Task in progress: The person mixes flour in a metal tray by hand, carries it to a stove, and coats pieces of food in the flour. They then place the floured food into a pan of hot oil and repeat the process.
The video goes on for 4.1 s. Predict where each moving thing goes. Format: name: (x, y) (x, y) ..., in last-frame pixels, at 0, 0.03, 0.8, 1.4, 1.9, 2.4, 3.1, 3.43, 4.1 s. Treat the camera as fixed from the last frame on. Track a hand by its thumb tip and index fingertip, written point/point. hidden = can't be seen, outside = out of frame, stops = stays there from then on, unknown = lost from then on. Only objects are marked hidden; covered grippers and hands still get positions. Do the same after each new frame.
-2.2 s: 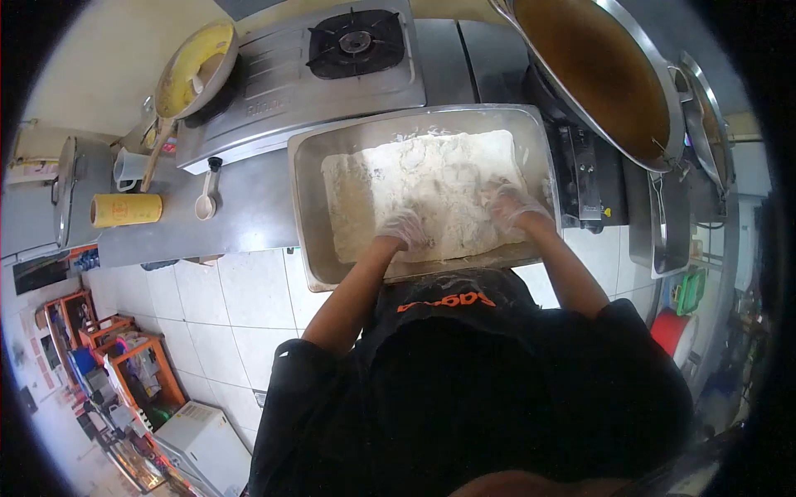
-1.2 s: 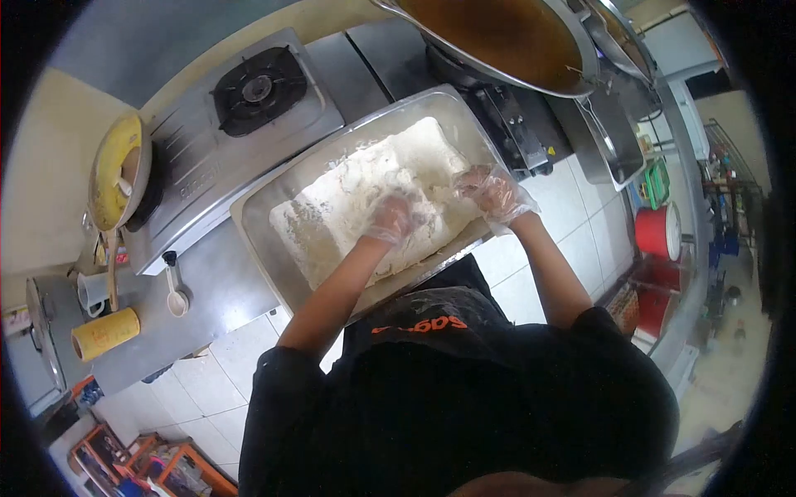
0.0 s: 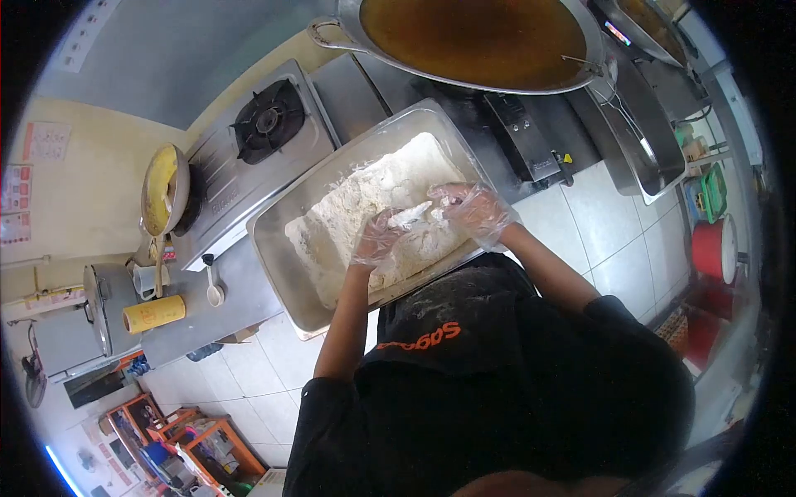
flour-coated food piece: (413, 215) (413, 215) (425, 207) (402, 83) outside (437, 6) (433, 34) (433, 34) hidden
flour-coated food piece: hidden hidden hidden hidden hidden hidden (357, 199) (342, 198) (387, 54)
flour-coated food piece: hidden hidden hidden hidden hidden hidden (393, 195) (403, 185) (447, 72)
left hand: (405, 227)/(404, 214) (405, 229)/(403, 215) (361, 260)/(350, 232) (416, 255)/(404, 219) (429, 238)/(424, 215) (379, 208)/(366, 195) (362, 198)/(358, 197) (348, 206)/(345, 206) (361, 46)/(376, 43)
right hand: (445, 212)/(433, 200) (442, 213)/(430, 201) (400, 212)/(400, 208) (352, 49)/(357, 47) outside outside (396, 198)/(387, 190) (401, 189)/(402, 185) (455, 45)/(454, 49)

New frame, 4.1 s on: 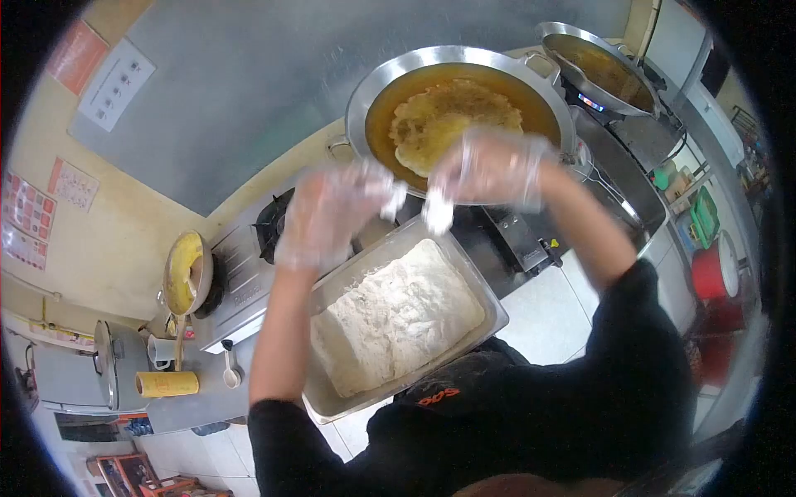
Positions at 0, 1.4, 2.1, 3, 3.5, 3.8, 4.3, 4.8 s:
flour-coated food piece: hidden hidden (392, 327) (388, 226) (425, 125) hidden hidden hidden
flour-coated food piece: hidden hidden (411, 323) (438, 257) (473, 99) hidden hidden hidden
left hand: (374, 194)/(384, 189) (397, 333)/(381, 316) (400, 332)/(399, 319) (366, 239)/(375, 223) (427, 115)/(419, 104) (399, 115)/(392, 96) (404, 286)/(387, 267) (385, 310)/(377, 300)
right hand: (442, 193)/(442, 189) (431, 326)/(425, 320) (413, 325)/(413, 321) (439, 224)/(436, 219) (467, 85)/(470, 85) (438, 83)/(434, 76) (419, 291)/(417, 268) (429, 298)/(420, 285)

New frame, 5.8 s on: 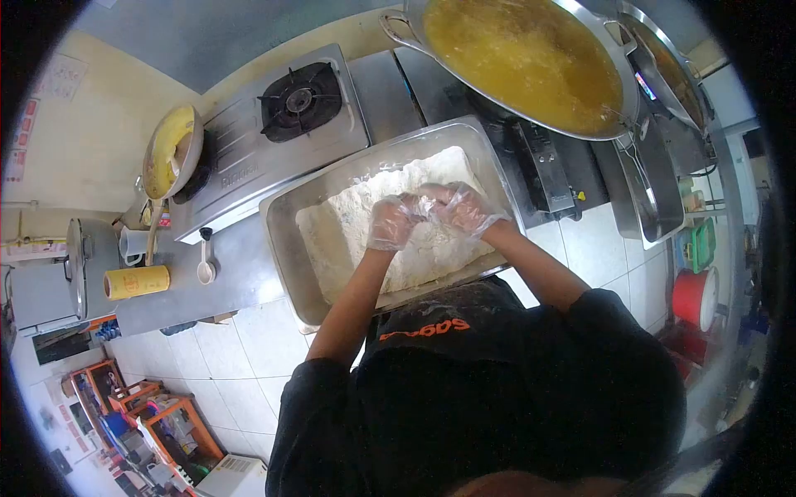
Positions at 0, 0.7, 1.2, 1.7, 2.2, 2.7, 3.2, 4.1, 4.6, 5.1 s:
flour-coated food piece: (425, 205) (417, 217) (525, 140) (579, 54) hidden hidden hidden hidden hidden hidden
flour-coated food piece: hidden hidden hidden hidden hidden (425, 203) (420, 224) (523, 32) (520, 21) hidden
left hand: (424, 213)/(417, 203) (416, 229)/(401, 194) (444, 244)/(429, 199) (436, 248)/(412, 212) (417, 250)/(398, 223) (409, 229)/(392, 206) (430, 235)/(410, 193) (452, 238)/(444, 225) (421, 264)/(397, 228) (429, 253)/(410, 233)
right hand: (435, 208)/(426, 194) (428, 218)/(424, 213) (548, 105)/(538, 101) (588, 44)/(590, 43) (424, 199)/(414, 188) (433, 209)/(423, 194) (432, 225)/(416, 215) (526, 15)/(531, 17) outside (448, 258)/(437, 216)

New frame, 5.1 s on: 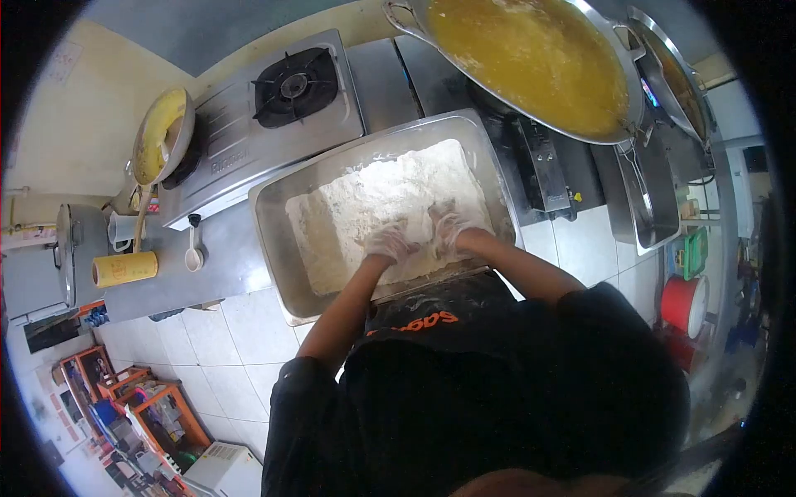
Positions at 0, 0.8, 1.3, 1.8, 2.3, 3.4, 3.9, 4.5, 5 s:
flour-coated food piece: hidden hidden (379, 204) (364, 225) (486, 44) hidden hidden hidden hidden
flour-coated food piece: hidden hidden (444, 205) (443, 212) (600, 64) hidden hidden hidden hidden
flour-coated food piece: hidden hidden hidden hidden hidden hidden hidden (402, 214) (423, 219)
left hand: (420, 247)/(402, 226) (381, 211)/(372, 190) (382, 206)/(376, 200) (364, 218)/(359, 220) (480, 9)/(459, 9) (384, 228)/(372, 202) (393, 259)/(392, 246) (372, 239)/(368, 235) (365, 234)/(356, 231)
right hand: (439, 253)/(430, 210) (435, 203)/(430, 195) (451, 211)/(454, 206) (446, 228)/(446, 222) (612, 63)/(604, 57) (420, 208)/(405, 183) (433, 238)/(417, 218) (411, 225)/(399, 214) (430, 222)/(423, 216)

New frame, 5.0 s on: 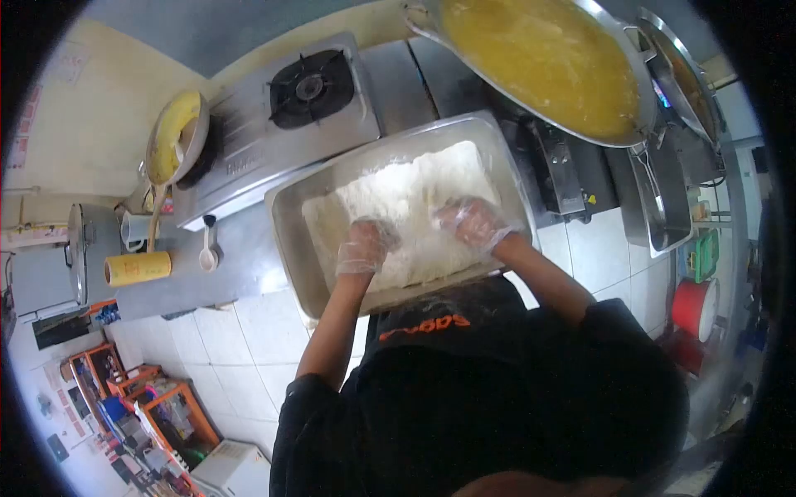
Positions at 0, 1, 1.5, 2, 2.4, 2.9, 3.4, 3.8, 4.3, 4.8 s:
flour-coated food piece: (388, 236) (543, 43) hidden hidden hidden hidden hidden hidden hidden hidden
flour-coated food piece: (440, 221) (582, 45) hidden hidden hidden hidden hidden hidden hidden hidden
flour-coated food piece: hidden hidden hidden hidden hidden (404, 234) (382, 241) (498, 112) (515, 37) hidden
flour-coated food piece: hidden hidden hidden hidden hidden (429, 224) (457, 218) (595, 148) (608, 36) hidden
left hand: (383, 236)/(373, 233) (543, 46)/(537, 32) (412, 261)/(397, 230) (406, 264)/(418, 252) (416, 244)/(409, 226) (413, 240)/(400, 232) (381, 244)/(379, 235) (482, 106)/(468, 84) (514, 33)/(511, 24) (386, 215)/(387, 201)
right hand: (448, 224)/(440, 219) (590, 43)/(584, 31) (437, 240)/(427, 212) (436, 240)/(432, 224) (443, 236)/(444, 220) (429, 227)/(430, 219) (454, 230)/(458, 225) (608, 132)/(601, 126) (608, 34)/(611, 35) (428, 182)/(420, 184)

